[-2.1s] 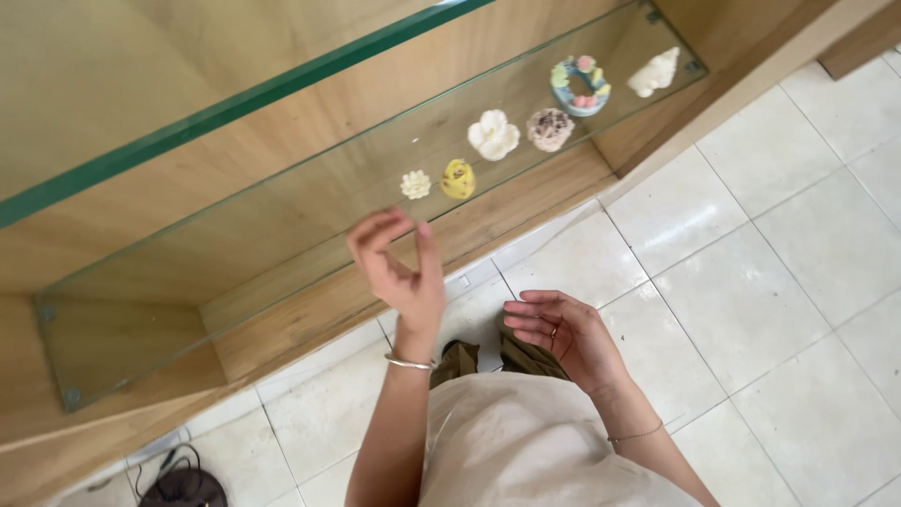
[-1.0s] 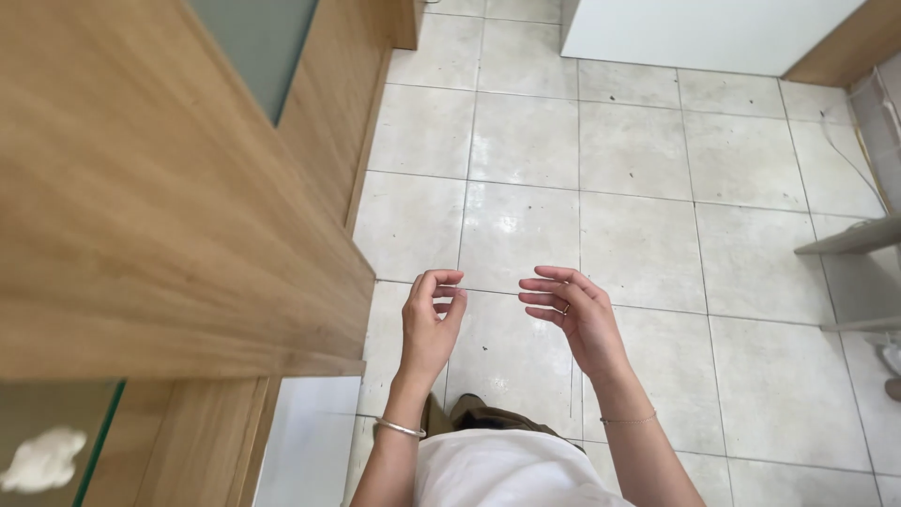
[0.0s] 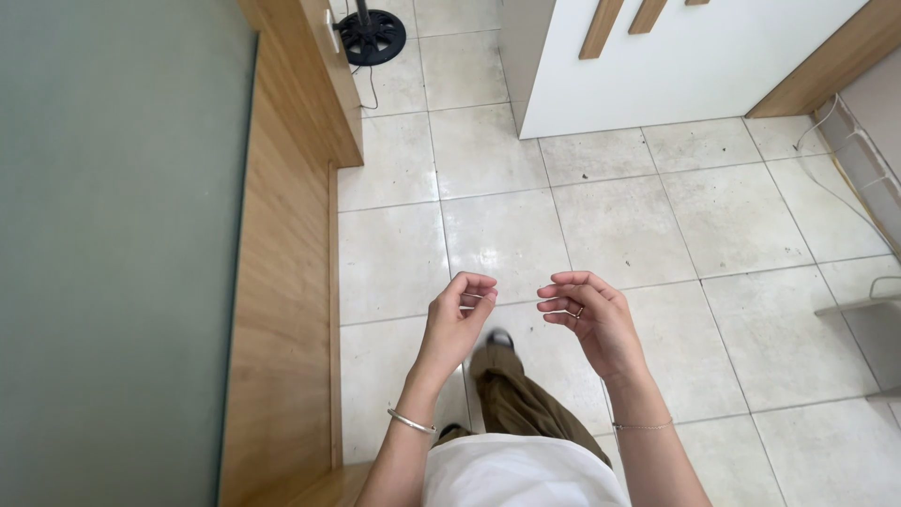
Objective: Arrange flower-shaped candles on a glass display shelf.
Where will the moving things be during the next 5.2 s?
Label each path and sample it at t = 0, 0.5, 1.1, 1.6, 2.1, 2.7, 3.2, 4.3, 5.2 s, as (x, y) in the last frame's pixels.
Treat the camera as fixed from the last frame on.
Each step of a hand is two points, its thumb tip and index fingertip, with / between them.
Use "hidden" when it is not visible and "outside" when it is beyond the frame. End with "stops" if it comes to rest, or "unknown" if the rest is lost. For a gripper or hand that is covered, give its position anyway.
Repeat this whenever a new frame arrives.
left hand: (493, 293)/(492, 286) (503, 67)/(502, 65) outside outside outside outside outside outside outside
right hand: (573, 285)/(556, 279) (564, 52)/(551, 53) outside outside outside outside outside outside outside

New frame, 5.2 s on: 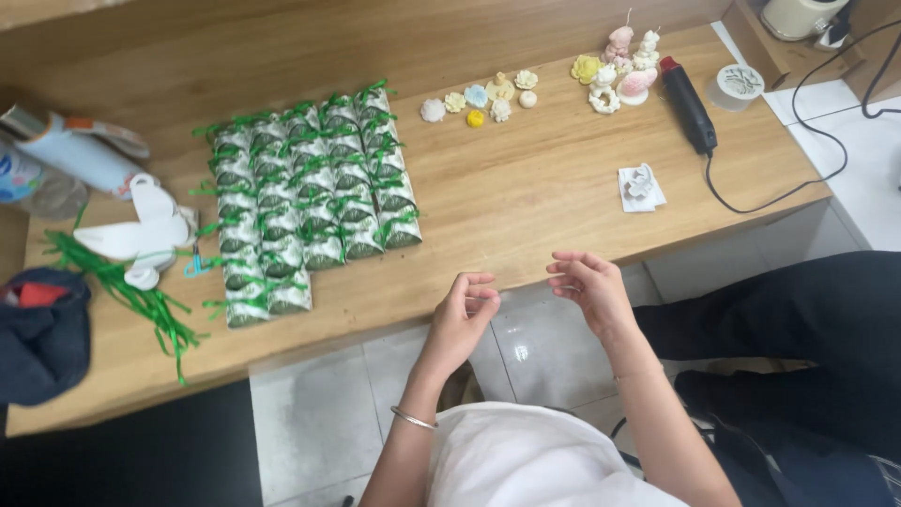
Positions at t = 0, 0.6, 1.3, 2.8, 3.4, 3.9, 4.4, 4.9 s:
small bright yellow rose candle: (476, 118) (476, 118) (476, 118) (479, 132) (485, 132) (476, 132) (470, 138) (486, 145)
left hand: (496, 299)/(489, 281) (483, 222)/(476, 214) (482, 188)/(476, 184) (487, 101)/(472, 89) (493, 107)/(474, 84) (487, 99)/(464, 70) (483, 110)/(453, 74) (498, 122)/(475, 85)
right hand: (567, 264)/(556, 255) (524, 145)/(519, 146) (487, 112)/(470, 103) (485, 50)/(480, 61) (518, 24)/(492, 31) (513, 86)/(473, 90) (509, 99)/(470, 101) (507, 100)/(478, 101)

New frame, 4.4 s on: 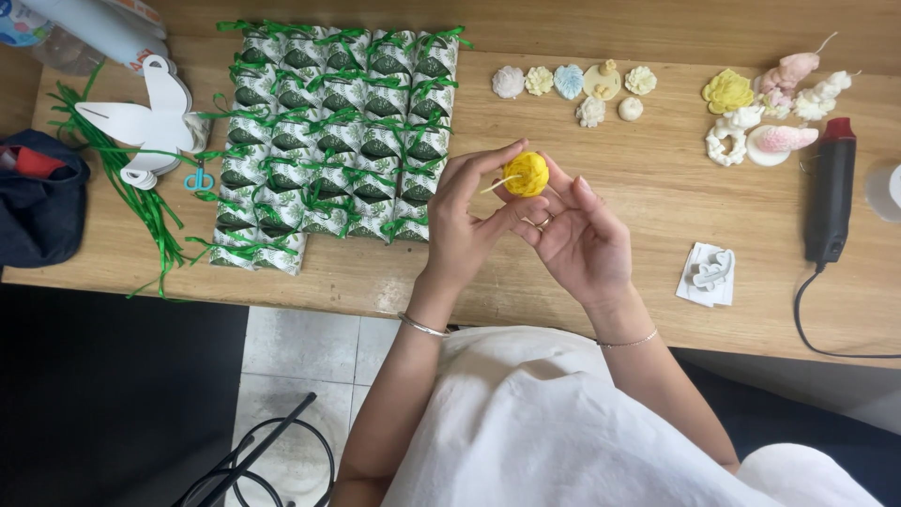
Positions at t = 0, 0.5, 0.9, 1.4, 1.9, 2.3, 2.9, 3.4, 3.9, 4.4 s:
small bright yellow rose candle: (527, 175) (544, 189) (551, 190) (486, 222) (337, 417) outside outside outside outside outside
left hand: (540, 201)/(517, 145) (554, 219)/(542, 166) (570, 212)/(542, 161) (518, 252)/(450, 201) (339, 491)/(293, 502) outside outside outside outside outside
right hand: (585, 182)/(536, 158) (582, 183)/(547, 158) (586, 179)/(548, 163) (498, 192)/(473, 209) (347, 414)/(325, 412) outside outside outside outside outside

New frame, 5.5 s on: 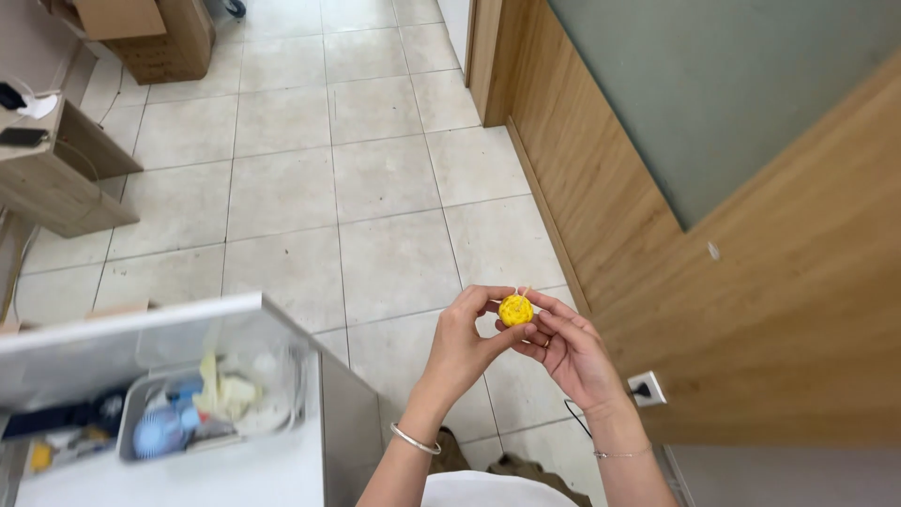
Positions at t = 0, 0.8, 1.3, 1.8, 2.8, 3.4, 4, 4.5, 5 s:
small bright yellow rose candle: (515, 310) (430, 7) outside outside outside outside outside outside outside
left hand: (530, 328)/(512, 295) (435, 4)/outside outside outside outside outside outside outside outside
right hand: (547, 312)/(522, 292) (450, 10)/(438, 7) outside outside outside outside outside outside outside

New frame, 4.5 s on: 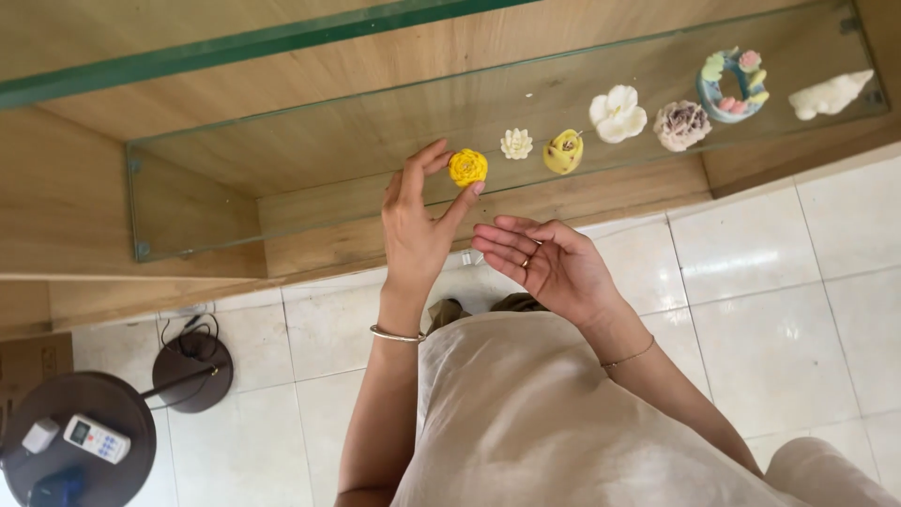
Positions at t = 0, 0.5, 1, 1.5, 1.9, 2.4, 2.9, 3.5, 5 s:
left hand: (478, 186)/(439, 142) (473, 189)/(437, 138) (479, 192)/(424, 128) (590, 258)/(581, 220) (886, 322)/outside outside outside outside outside
right hand: (533, 229)/(498, 222) (529, 245)/(498, 234) (533, 263)/(507, 246) (623, 295)/(597, 270) (875, 420)/(851, 382) outside outside outside outside

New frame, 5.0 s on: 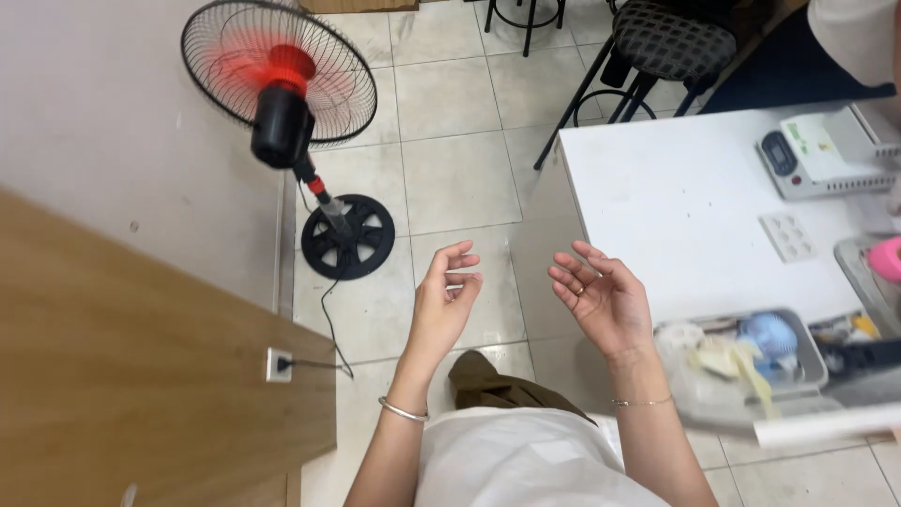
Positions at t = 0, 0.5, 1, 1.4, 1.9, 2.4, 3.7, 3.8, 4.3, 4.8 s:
left hand: (478, 278)/(470, 245) (467, 68)/(466, 51) outside outside outside outside outside outside outside outside
right hand: (595, 259)/(576, 247) (564, 70)/(551, 68) outside outside outside outside outside outside outside outside

